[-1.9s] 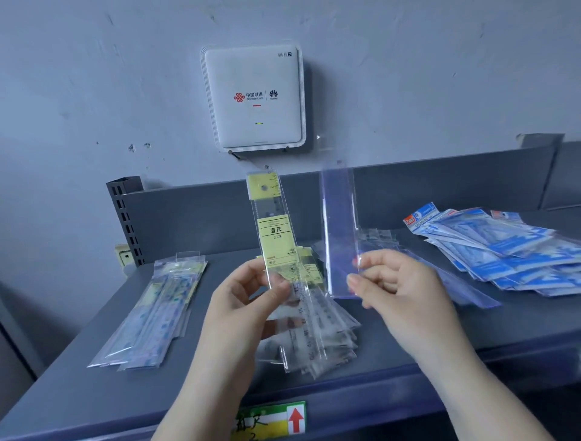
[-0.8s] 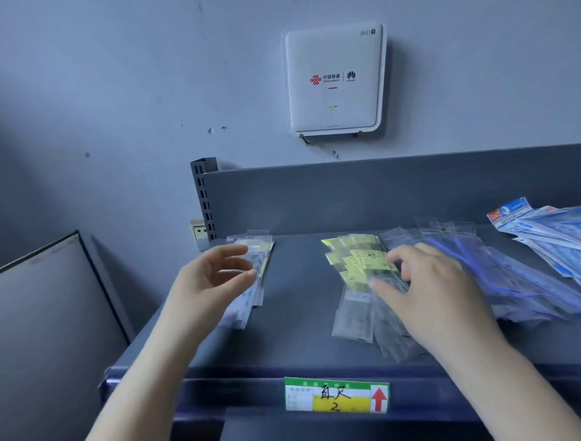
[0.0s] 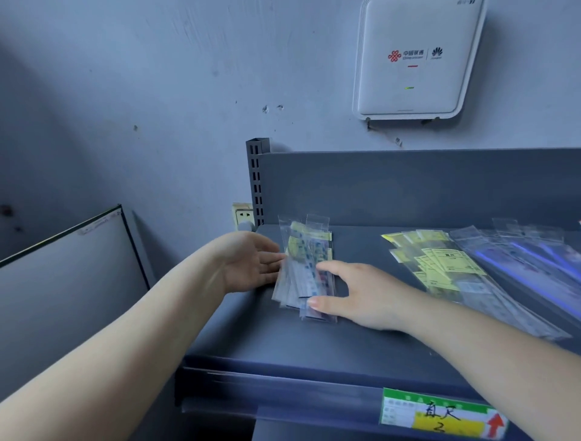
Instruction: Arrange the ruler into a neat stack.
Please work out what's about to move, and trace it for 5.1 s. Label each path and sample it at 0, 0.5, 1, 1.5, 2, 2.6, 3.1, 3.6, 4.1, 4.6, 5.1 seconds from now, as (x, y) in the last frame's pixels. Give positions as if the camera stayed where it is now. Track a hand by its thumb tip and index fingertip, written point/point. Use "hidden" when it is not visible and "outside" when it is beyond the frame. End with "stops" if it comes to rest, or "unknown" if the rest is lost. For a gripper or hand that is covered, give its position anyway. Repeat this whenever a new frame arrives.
bunch of mixed packaged rulers: (304, 268) (309, 263) (320, 238) (426, 241) (497, 249) (489, 241) (486, 242) (509, 244) (484, 247) (500, 252) (491, 251)
clear ruler with blue pattern: hidden hidden hidden (433, 185) outside hidden hidden hidden hidden hidden hidden
clear patterned ruler: hidden hidden hidden hidden hidden (493, 218) outside hidden hidden hidden hidden
clear ruler with colorful pattern: hidden hidden hidden hidden (492, 270) (474, 255) (471, 256) (504, 255) (495, 236) (505, 240) outside
left hand: (280, 253)/(290, 251) (288, 244)/(300, 246) (322, 247)/(317, 220) (434, 266)/(408, 201) (485, 268)/(458, 205) (490, 282)/(447, 208) (483, 279)/(445, 207) (514, 276)/(460, 208) (499, 281)/(445, 212) (511, 280)/(462, 213) (484, 274)/(452, 212)
right hand: (304, 298)/(308, 261) (304, 296)/(308, 248) (310, 270)/(317, 227) (464, 225)/(446, 242) outside (465, 267)/(474, 243) (578, 265)/outside (484, 282)/(511, 246) (486, 260)/(480, 232) (500, 265)/(492, 245) outside

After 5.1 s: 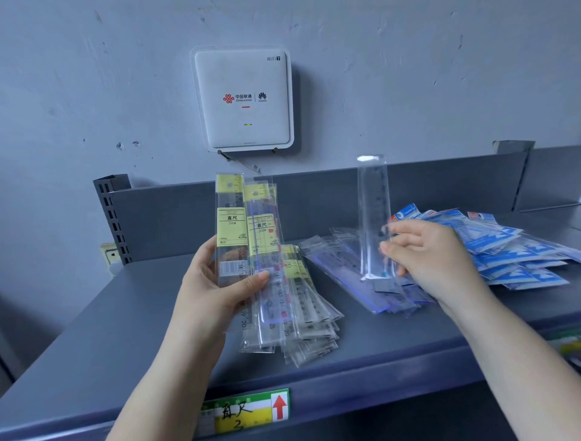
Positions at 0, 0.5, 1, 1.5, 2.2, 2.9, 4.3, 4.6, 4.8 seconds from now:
stack of yellow-label rulers: (309, 307) (309, 307) (309, 307) (309, 307) (309, 307) (309, 307) (309, 307) (309, 307) (271, 304)
bunch of mixed packaged rulers: (254, 264) (253, 259) (250, 261) (252, 260) (188, 259) (228, 258) (237, 251) hidden hidden
purple ruler in clear sleeve: (271, 273) (273, 268) (346, 211) (354, 231) (366, 259) hidden hidden hidden hidden
yellow-label ruler: hidden hidden (268, 263) (270, 261) (284, 276) hidden hidden hidden hidden
clear ruler with blue dots: hidden hidden hidden hidden (215, 259) (328, 215) hidden hidden hidden
yellow-label ruler: hidden hidden hidden hidden (205, 264) (245, 264) (284, 287) hidden hidden
left hand: (270, 281)/(251, 232) (274, 279)/(251, 231) (268, 281)/(247, 232) (271, 279)/(249, 230) (210, 281)/(185, 236) (249, 279)/(228, 229) (254, 264)/(249, 250) (291, 283)/(268, 285) (274, 281)/(264, 272)
right hand: (381, 244)/(377, 231) (269, 289)/(284, 260) (340, 246)/(350, 231) (304, 271)/(317, 253) (275, 287)/(290, 265) (329, 250)/(336, 247) (289, 277)/(292, 262) (291, 288)/(290, 271) (285, 295)/(291, 265)

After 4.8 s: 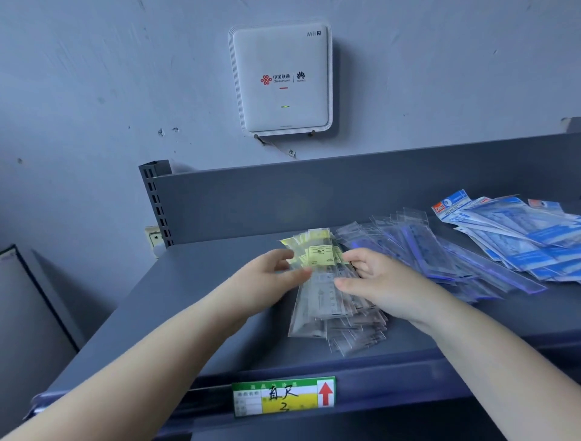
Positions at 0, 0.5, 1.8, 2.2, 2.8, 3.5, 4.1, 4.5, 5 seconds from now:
stack of yellow-label rulers: (329, 291) (302, 291) (317, 284) (301, 258) (240, 214) (232, 199) (222, 275) (232, 276) (242, 276)
left hand: (317, 268)/(304, 258) (285, 278)/(308, 279) (326, 268)/(330, 259) (303, 271)/(283, 209) (264, 242)/(262, 200) (259, 205)/(264, 192) (202, 261)/(195, 188) (238, 282)/(223, 261) (238, 288)/(219, 264)
right hand: (327, 282)/(332, 252) (321, 299)/(312, 261) (326, 279)/(308, 269) (311, 274)/(300, 242) (253, 252)/(274, 187) (248, 242)/(256, 196) (268, 282)/(258, 259) (261, 265)/(250, 208) (285, 283)/(275, 235)

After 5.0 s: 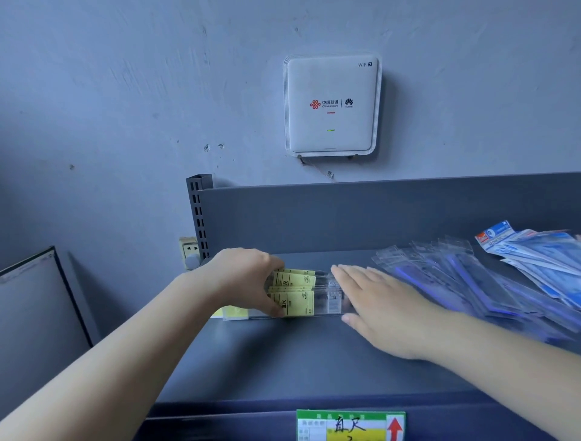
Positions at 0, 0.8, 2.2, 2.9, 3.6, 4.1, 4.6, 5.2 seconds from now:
stack of yellow-label rulers: (301, 296) (287, 293) (294, 297) (287, 300) (303, 300) (309, 296) (305, 295) (304, 217)
short yellow-label ruler: hidden hidden (292, 247) (291, 304) hidden hidden hidden hidden
left hand: (285, 306)/(267, 280) (245, 311)/(236, 280) (248, 311)/(244, 286) (239, 322)/(247, 292) (255, 307)/(252, 281) (309, 301)/(296, 278) (307, 300)/(301, 276) (292, 228)/(308, 191)
right hand: (335, 305)/(325, 255) (296, 293)/(300, 274) (281, 235)/(281, 233) (277, 293)/(266, 288) (314, 306)/(306, 271) (352, 300)/(336, 263) (307, 308)/(299, 271) (292, 232)/(300, 192)

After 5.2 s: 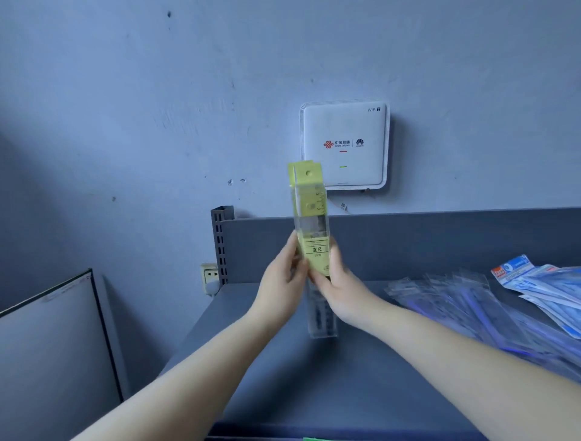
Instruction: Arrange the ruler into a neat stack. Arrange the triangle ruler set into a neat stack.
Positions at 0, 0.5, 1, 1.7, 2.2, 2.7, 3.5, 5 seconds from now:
stack of yellow-label rulers: (315, 250) (318, 261) (301, 314) (305, 309) stops
stack of purple and clear rulers: hidden hidden hidden (478, 328) (475, 332) (479, 330) (471, 327) (475, 260)
left hand: (304, 260)/(319, 226) (312, 280)/(329, 251) (294, 307)/(294, 317) (449, 317)/(431, 279) (469, 311)/(439, 288) (448, 304)/(437, 300) (482, 313)/(471, 299) (498, 271)/(447, 194)
right hand: (304, 263)/(313, 226) (314, 277)/(311, 240) (295, 301)/(310, 315) (490, 309)/(475, 275) (489, 320)/(479, 305) (500, 316)/(477, 294) (494, 322)/(475, 295) (479, 282)/(530, 199)

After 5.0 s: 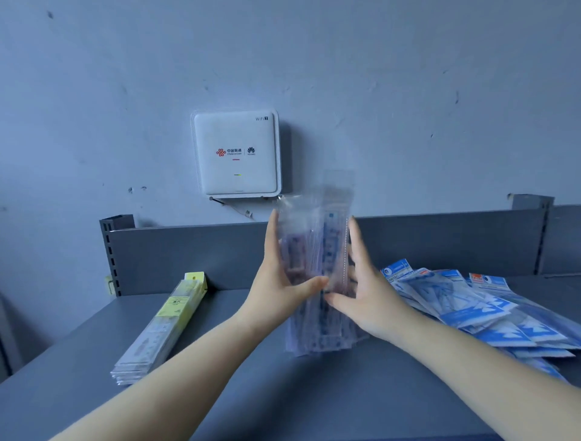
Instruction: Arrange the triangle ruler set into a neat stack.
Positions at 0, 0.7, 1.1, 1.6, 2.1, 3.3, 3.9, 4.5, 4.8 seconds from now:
stack of purple and clear rulers: (318, 268) (322, 264) (317, 269) (318, 274) (318, 278) (306, 328) (308, 334) (309, 336) (300, 339)
left hand: (329, 279)/(284, 205) (325, 272)/(303, 216) (330, 289)/(301, 232) (327, 284)/(308, 234) (332, 272)/(314, 239) (295, 347)/(289, 313) (299, 353)/(301, 310) (310, 349)/(311, 302) (299, 360)/(296, 296)
right hand: (318, 290)/(350, 210) (314, 289)/(337, 222) (310, 299)/(337, 236) (305, 306)/(337, 234) (304, 321)/(333, 240) (323, 345)/(307, 282) (319, 349)/(318, 290) (312, 356)/(320, 313) (311, 359)/(314, 307)

